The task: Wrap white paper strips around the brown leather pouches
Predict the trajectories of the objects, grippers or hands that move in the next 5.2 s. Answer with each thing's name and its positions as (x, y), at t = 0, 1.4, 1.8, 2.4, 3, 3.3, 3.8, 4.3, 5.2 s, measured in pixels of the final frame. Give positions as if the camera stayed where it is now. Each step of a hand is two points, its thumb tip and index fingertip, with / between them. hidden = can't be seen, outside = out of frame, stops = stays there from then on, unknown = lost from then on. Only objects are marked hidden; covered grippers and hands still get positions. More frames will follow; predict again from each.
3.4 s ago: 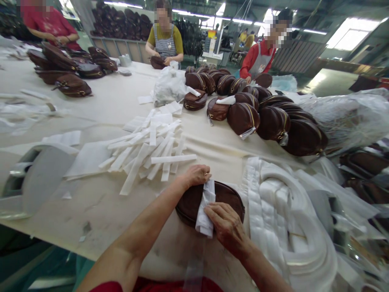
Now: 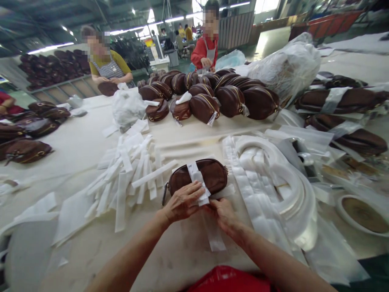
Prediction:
left hand: (197, 202)/(204, 191) (195, 203)/(202, 197) (203, 201)/(204, 194) (203, 200)/(204, 196) (202, 199)/(204, 196) (202, 200)/(204, 197) (200, 204)/(199, 205) (200, 198)/(199, 202) (197, 195)/(199, 200)
right hand: (206, 200)/(207, 202) (207, 203)/(198, 204) (208, 203)/(200, 205) (225, 234)/(210, 232) (216, 236)/(209, 244) (210, 218)/(209, 228) (190, 178)/(193, 184) (189, 177)/(191, 180) (190, 174)/(192, 179)

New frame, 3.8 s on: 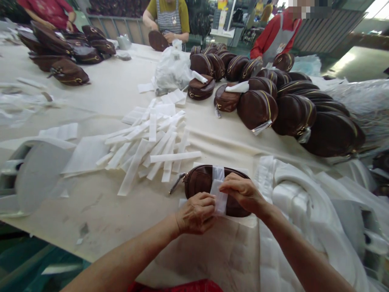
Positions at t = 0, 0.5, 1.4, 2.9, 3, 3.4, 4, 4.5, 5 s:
wide white paper strip: (219, 191) (218, 190) (217, 189) (219, 181) (219, 181) (218, 185) (222, 185) (222, 186) (218, 185)
left hand: (214, 218)/(213, 218) (218, 212)/(214, 214) (216, 207)/(214, 212) (215, 209)/(224, 197) (215, 209)/(223, 197) (216, 208)/(222, 200) (217, 206)/(223, 200) (218, 206)/(223, 199) (215, 210)/(221, 198)
right hand: (222, 188)/(219, 195) (219, 185)/(217, 188) (218, 181)/(217, 186) (215, 178)/(215, 182) (215, 178)/(216, 181) (351, 230)/(346, 221) outside outside (298, 255)/(291, 253)

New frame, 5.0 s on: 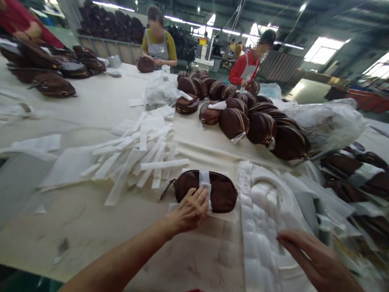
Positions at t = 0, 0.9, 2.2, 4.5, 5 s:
right hand: (268, 235)/(264, 236) (205, 182)/(203, 182) (211, 185)/(203, 184) (292, 150)/(290, 150) (263, 129)/(274, 127)

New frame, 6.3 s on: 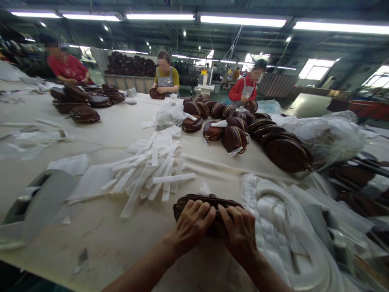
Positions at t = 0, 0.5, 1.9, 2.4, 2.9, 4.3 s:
brown oval leather pouch: (210, 214) (209, 214) hidden (204, 217) (207, 220) (219, 216)
narrow white foam strip: (174, 178) (174, 178) (184, 171) (199, 201) (202, 206) (203, 211)
left hand: (211, 217)/(215, 209) (211, 207)/(211, 208) unknown
right hand: (219, 218)/(217, 208) (218, 215)/(216, 201) (191, 173)/(191, 172) (215, 203)/(213, 209) (219, 208)/(218, 216) (247, 196)/(248, 192)

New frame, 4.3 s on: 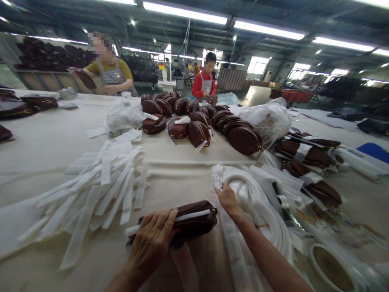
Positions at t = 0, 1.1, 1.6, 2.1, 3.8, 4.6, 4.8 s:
brown oval leather pouch: (179, 225) (173, 230) (174, 232) (173, 235) (186, 233) (189, 233) (190, 233)
narrow white foam strip: (170, 221) (161, 224) (162, 225) (161, 225) hidden hidden hidden
wide white paper strip: (219, 182) (169, 206) (174, 209) (170, 221) (192, 241) (191, 226) (193, 230)
left hand: (176, 225)/(176, 211) (179, 228)/(175, 211) (179, 232)/(181, 209) (175, 230)/(183, 216) (186, 209)/(186, 190) (183, 211)/(183, 185) (185, 209)/(184, 198)
right hand: (215, 188)/(216, 184) (180, 206)/(173, 217) (179, 211)/(176, 223) (173, 218)/(175, 221) unknown

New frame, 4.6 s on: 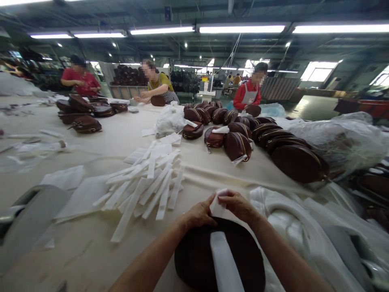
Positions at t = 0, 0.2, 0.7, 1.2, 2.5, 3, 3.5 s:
brown oval leather pouch: (219, 258) (220, 258) (217, 253) (221, 249) (218, 244) stops
wide white paper strip: (224, 251) (225, 257) (228, 248) (223, 252) (221, 257) (220, 259) (218, 260)
left hand: (215, 228)/(217, 199) (216, 227)/(216, 214) (220, 216)/(215, 215) (218, 216)/(214, 215) (205, 271)/(220, 258) (205, 282)/(219, 272) (204, 290)/(218, 291)
right hand: (217, 200)/(215, 199) (219, 205)/(218, 204) (220, 231)/(216, 229) (219, 243)/(215, 244) (237, 286)/(216, 258) (237, 288)/(219, 265) outside

